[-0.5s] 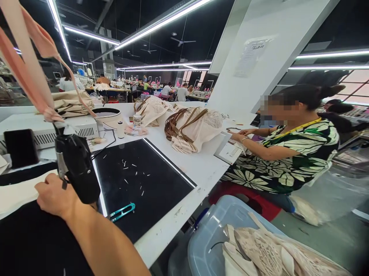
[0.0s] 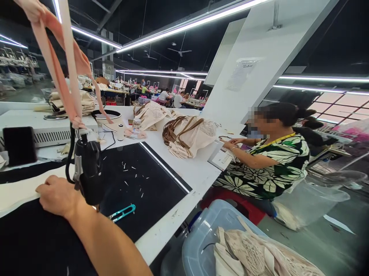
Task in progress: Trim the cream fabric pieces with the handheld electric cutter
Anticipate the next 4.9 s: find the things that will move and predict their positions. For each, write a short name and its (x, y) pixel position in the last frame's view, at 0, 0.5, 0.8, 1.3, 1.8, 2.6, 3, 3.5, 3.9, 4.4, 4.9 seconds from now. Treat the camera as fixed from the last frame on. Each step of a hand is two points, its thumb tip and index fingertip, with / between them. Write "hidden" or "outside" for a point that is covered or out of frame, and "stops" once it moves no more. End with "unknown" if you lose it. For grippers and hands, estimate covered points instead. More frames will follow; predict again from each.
cream fabric piece: hidden (33, 180) (38, 178) (28, 183) (7, 192) stops

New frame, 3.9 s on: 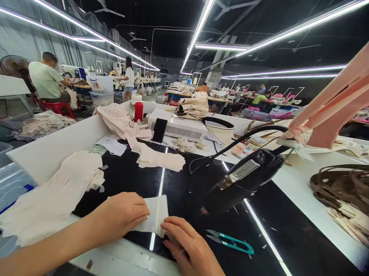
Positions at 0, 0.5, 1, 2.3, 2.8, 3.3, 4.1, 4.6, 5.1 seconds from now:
black handheld electric cutter: (242, 180) (242, 180) (253, 183) (214, 164) (213, 165) (213, 166) (214, 163) (212, 163) (209, 164)
cream fabric piece: (147, 216) (165, 227) hidden (138, 207) stops
left hand: (147, 213)/(149, 220) (153, 218)/(164, 218) unknown
right hand: (168, 238)/(157, 227) (203, 270)/(192, 249) (207, 208)/(233, 178) (203, 170)/(209, 164) (203, 171)/(205, 168) (201, 172)/(204, 167) (204, 172)/(206, 166) (201, 173)/(204, 168) (197, 172)/(202, 167)

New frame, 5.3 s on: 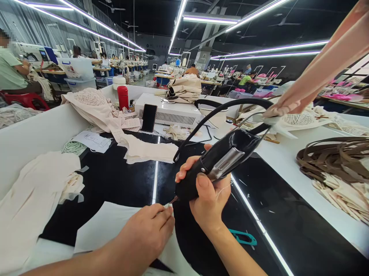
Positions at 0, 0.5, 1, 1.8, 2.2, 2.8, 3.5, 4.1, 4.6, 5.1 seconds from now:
black handheld electric cutter: (214, 164) (214, 164) (210, 164) (226, 162) (272, 193) (270, 192) (283, 198) (275, 201) (266, 198) (263, 198)
cream fabric piece: (116, 225) (116, 225) (116, 225) (113, 224) (116, 218) (128, 219) (143, 230) (143, 230) (132, 221) (132, 221)
left hand: (165, 223)/(173, 217) (166, 222)/(172, 216) (163, 224)/(172, 216) (158, 214)/(166, 208) (163, 210)/(169, 207) (181, 234)/(183, 223) (207, 260)/(204, 242) (196, 271)/(197, 272) (180, 249)/(183, 231) (180, 246)/(184, 231)
right hand: (196, 169)/(201, 161) (193, 169)/(197, 163) (191, 170)/(195, 164) (197, 172)/(205, 157) (233, 204)/(236, 176) (233, 198)/(240, 175) (241, 194)/(253, 188) (232, 199)/(249, 193) (225, 201)/(237, 190) (225, 199)/(234, 187)

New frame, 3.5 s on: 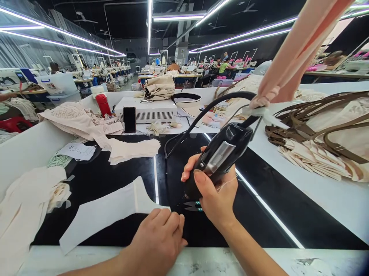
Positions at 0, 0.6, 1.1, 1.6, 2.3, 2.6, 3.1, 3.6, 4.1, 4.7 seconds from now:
black handheld electric cutter: (217, 161) (208, 164) (201, 163) (200, 163) (206, 165) (206, 168) (208, 169) (210, 169) (212, 168) (185, 157)
cream fabric piece: (111, 209) (111, 209) (109, 207) (108, 207) (107, 207) (106, 208) (106, 207) (103, 206) (100, 207) (94, 208)
left hand: (187, 231)/(184, 217) (172, 238)/(177, 241) (165, 228)/(166, 212) (164, 225)/(167, 211) (164, 225)/(167, 212) (164, 226)/(167, 211) (163, 224)/(166, 211) (160, 229)/(162, 219) (160, 228)/(162, 215) (165, 229)/(164, 216)
right hand: (189, 166)/(200, 159) (180, 170)/(193, 163) (175, 172)/(186, 163) (174, 171)/(185, 162) (179, 173)/(190, 161) (182, 179)/(189, 161) (181, 177)/(189, 161) (182, 181)/(191, 161) (183, 179)/(191, 160) (164, 165)/(175, 150)

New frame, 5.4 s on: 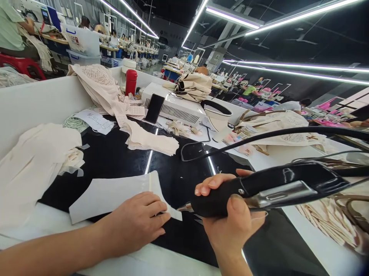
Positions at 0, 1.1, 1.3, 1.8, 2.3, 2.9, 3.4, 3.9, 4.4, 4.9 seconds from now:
black handheld electric cutter: (265, 190) (258, 193) (258, 195) (256, 194) (254, 193) (255, 194) (254, 194) (268, 199) (256, 196) (253, 178)
cream fabric piece: (118, 193) (117, 192) (117, 192) (117, 191) (116, 190) (114, 190) (115, 189) (115, 189) (116, 190) (140, 193)
left hand: (167, 227)/(169, 219) (167, 228)/(171, 213) (165, 228)/(169, 213) (161, 226)/(168, 212) (157, 222)/(170, 212) (162, 227)/(169, 207) (164, 227)/(168, 206) (162, 226)/(166, 209) (161, 223)/(167, 209) (139, 203)/(149, 205)
right hand: (230, 185)/(238, 172) (224, 194)/(230, 175) (224, 195)/(230, 175) (222, 197)/(227, 177) (220, 195)/(227, 176) (221, 194)/(228, 175) (215, 190)/(228, 177) (230, 194)/(241, 179) (220, 188)/(236, 179) (221, 173)/(235, 171)

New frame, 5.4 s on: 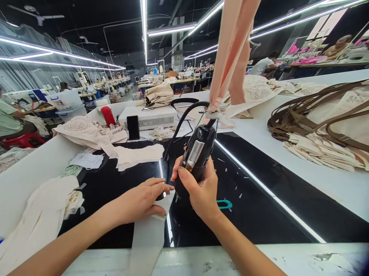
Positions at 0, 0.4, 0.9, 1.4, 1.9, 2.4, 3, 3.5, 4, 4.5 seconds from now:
black handheld electric cutter: (195, 159) (184, 157) (173, 160) (186, 156) (180, 162) (181, 161) (183, 156) (182, 157) (178, 162) (175, 169)
left hand: (162, 213)/(170, 196) (162, 225)/(167, 204) (162, 226)/(168, 195) (161, 226)/(156, 210) (159, 224)/(157, 209) (158, 224)/(160, 205) (161, 221)/(164, 204) (161, 221)/(163, 205) (158, 226)/(166, 201) (155, 222)/(169, 193)
right hand: (176, 165)/(185, 162) (165, 166)/(175, 162) (152, 172)/(160, 165) (166, 165)/(175, 157) (159, 170)/(171, 162) (160, 168)/(171, 165) (163, 164)/(173, 158) (163, 166)/(172, 158) (158, 171)/(166, 166) (155, 179)/(162, 173)

